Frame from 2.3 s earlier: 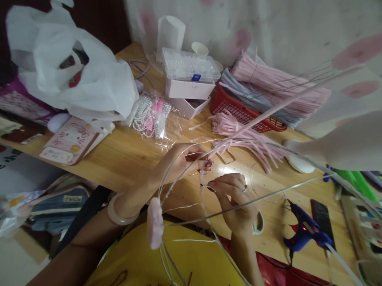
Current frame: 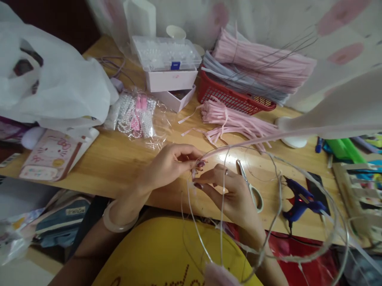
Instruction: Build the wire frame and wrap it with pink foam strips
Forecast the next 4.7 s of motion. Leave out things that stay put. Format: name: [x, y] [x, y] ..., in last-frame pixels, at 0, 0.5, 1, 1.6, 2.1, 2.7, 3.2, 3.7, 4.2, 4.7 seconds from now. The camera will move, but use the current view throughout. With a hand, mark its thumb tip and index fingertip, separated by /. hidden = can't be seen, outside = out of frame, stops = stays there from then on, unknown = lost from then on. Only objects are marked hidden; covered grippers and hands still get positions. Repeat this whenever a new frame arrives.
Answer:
silver wire dome frame with pink hub: [263, 214] [262, 213] [265, 207] [235, 203] [230, 203] [240, 205] [244, 205] [247, 209] [246, 207] [243, 199]
long pink foam strip: [286, 133] [273, 127] [268, 120] [252, 61] [252, 45] [267, 52] [283, 60] [283, 63] [279, 62] [290, 60]
small white square scrap: hidden hidden hidden hidden hidden hidden hidden hidden [215, 170] [216, 161]
left hand: [204, 163]/[206, 163] [202, 158]/[204, 160] [202, 156]/[202, 157] [205, 151]/[197, 148] [208, 153]/[200, 152] [209, 151]/[201, 150] [207, 153]/[203, 151] [208, 155]/[204, 152] [212, 160]/[207, 157] [209, 153]/[204, 153]
right hand: [199, 183]/[193, 184] [204, 182]/[198, 185] [209, 176]/[206, 177] [209, 178]/[206, 180] [213, 178]/[207, 180] [207, 180]/[204, 182] [213, 175]/[208, 177] [208, 182]/[205, 183] [219, 177]/[217, 176] [223, 167]/[222, 166]

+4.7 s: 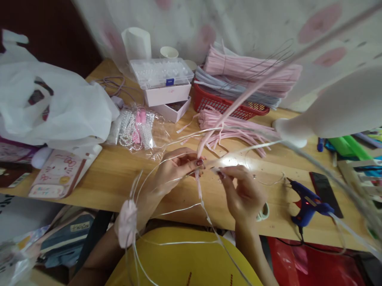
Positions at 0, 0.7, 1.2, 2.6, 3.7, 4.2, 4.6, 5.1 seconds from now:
silver wire dome frame with pink hub: [242, 207] [243, 205] [236, 201] [233, 196] [239, 203] [200, 187] [168, 190] [208, 172]
long pink foam strip: [269, 75] [266, 73] [248, 69] [229, 74] [242, 65] [202, 99] [218, 123] [184, 141]
small white square scrap: [214, 169] [226, 163] stops
left hand: [206, 162]/[201, 162] [202, 155]/[198, 154] [204, 157]/[200, 155] [201, 152]/[196, 152] [198, 150]/[194, 150] [206, 156]/[199, 153] [205, 149]/[206, 150] [195, 148]/[192, 144]
right hand: [222, 174]/[220, 174] [197, 179]/[196, 194] [199, 179]/[199, 194] [208, 163]/[202, 189] [198, 176]/[196, 190] [205, 167]/[195, 181] [223, 173]/[216, 180] [241, 157]/[237, 163]

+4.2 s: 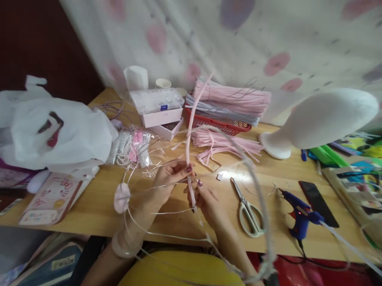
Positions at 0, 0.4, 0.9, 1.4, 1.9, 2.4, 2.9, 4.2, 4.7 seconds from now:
silver wire dome frame with pink hub: [194, 203] [163, 207] [200, 187] [210, 178] [212, 184] [217, 200] [223, 188] [222, 162] [223, 166]
long pink foam strip: [191, 123] [206, 142] [177, 159] [205, 182] [216, 158] [215, 187] [240, 200] [251, 187] [257, 200]
left hand: [197, 172]/[191, 170] [196, 166]/[198, 166] [186, 165]/[184, 161] [198, 176]/[204, 172] [210, 169]/[214, 143] [217, 175]/[210, 170] [224, 183]/[214, 171] [219, 180]/[218, 187] [219, 188]/[220, 197]
right hand: [198, 182]/[190, 197] [213, 187]/[208, 194] [228, 171]/[226, 177] [243, 149]/[220, 163] [226, 174]/[218, 180] [227, 206]/[221, 200] [233, 189]/[231, 189] [276, 196]/[269, 203] [286, 206]/[293, 214]

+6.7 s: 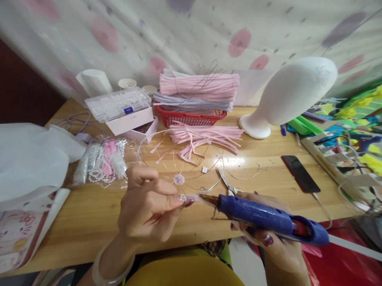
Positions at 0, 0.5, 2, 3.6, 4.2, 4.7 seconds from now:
silver wire dome frame with pink hub: [180, 168] [180, 169] [184, 166] [188, 180] stops
long pink foam strip: [199, 199] [197, 198] [201, 184] [206, 187] [205, 186] [204, 185]
blue hot glue gun: [266, 218] [264, 219] [251, 195] [255, 196] [255, 197] [257, 199]
left hand: [184, 192]/[180, 205] [186, 190]/[182, 202] [182, 173]/[178, 186] [180, 179]/[177, 190] [177, 178]/[175, 189] [176, 179]/[173, 188]
right hand: [259, 239]/[243, 231] [259, 244]/[245, 234] [245, 212]/[236, 213] [249, 210]/[240, 215] [244, 210]/[238, 212] [237, 209]/[239, 210]

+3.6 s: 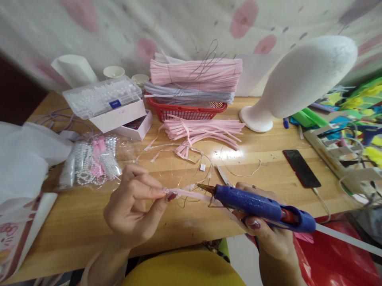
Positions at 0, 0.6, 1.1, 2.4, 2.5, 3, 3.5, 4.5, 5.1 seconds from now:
silver wire dome frame with pink hub: [182, 189] [184, 190] [184, 190] [176, 189] [173, 193] [170, 191] [170, 193] [162, 188] [157, 198]
long pink foam strip: [203, 198] [201, 196] [201, 193] [193, 189] [187, 191] [183, 193] [182, 190] [174, 206] [164, 186]
blue hot glue gun: [260, 207] [260, 207] [262, 211] [267, 171] stops
left hand: [172, 188]/[168, 203] [170, 187]/[166, 201] [169, 187]/[164, 199] [161, 190]/[158, 198] [160, 192]/[155, 199] [157, 195]/[151, 198] [155, 196]/[151, 202] [162, 206]/[151, 211] [154, 185]/[139, 189]
right hand: [252, 222]/[240, 222] [246, 221]/[238, 219] [238, 220]/[240, 218] [215, 208]/[224, 194] [199, 197]/[202, 192] [200, 194]/[196, 193] [206, 182]/[199, 184] [195, 191]/[194, 191] [187, 183]/[189, 185]

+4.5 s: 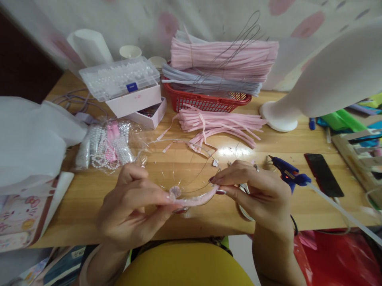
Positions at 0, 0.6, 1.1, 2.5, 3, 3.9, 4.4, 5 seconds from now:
silver wire dome frame with pink hub: [182, 181] [176, 191] [178, 193] [176, 190] [174, 167] [174, 171] [167, 174] [173, 169]
long pink foam strip: [196, 202] [184, 179] [186, 171] [190, 154] [178, 197] [179, 210] [169, 235] [170, 235]
left hand: [184, 201]/[172, 205] [175, 177]/[160, 181] [170, 169]/[154, 173] [173, 149]/[156, 153] [188, 206]/[155, 183] [185, 215]/[151, 200] [194, 260]/[137, 220] [193, 264]/[135, 222]
right hand: [216, 188]/[218, 188] [208, 179]/[210, 181] [204, 178]/[204, 175] [208, 160]/[207, 167] [209, 189]/[210, 194] [216, 197]/[208, 202] [206, 220]/[201, 224] [209, 220]/[202, 223]

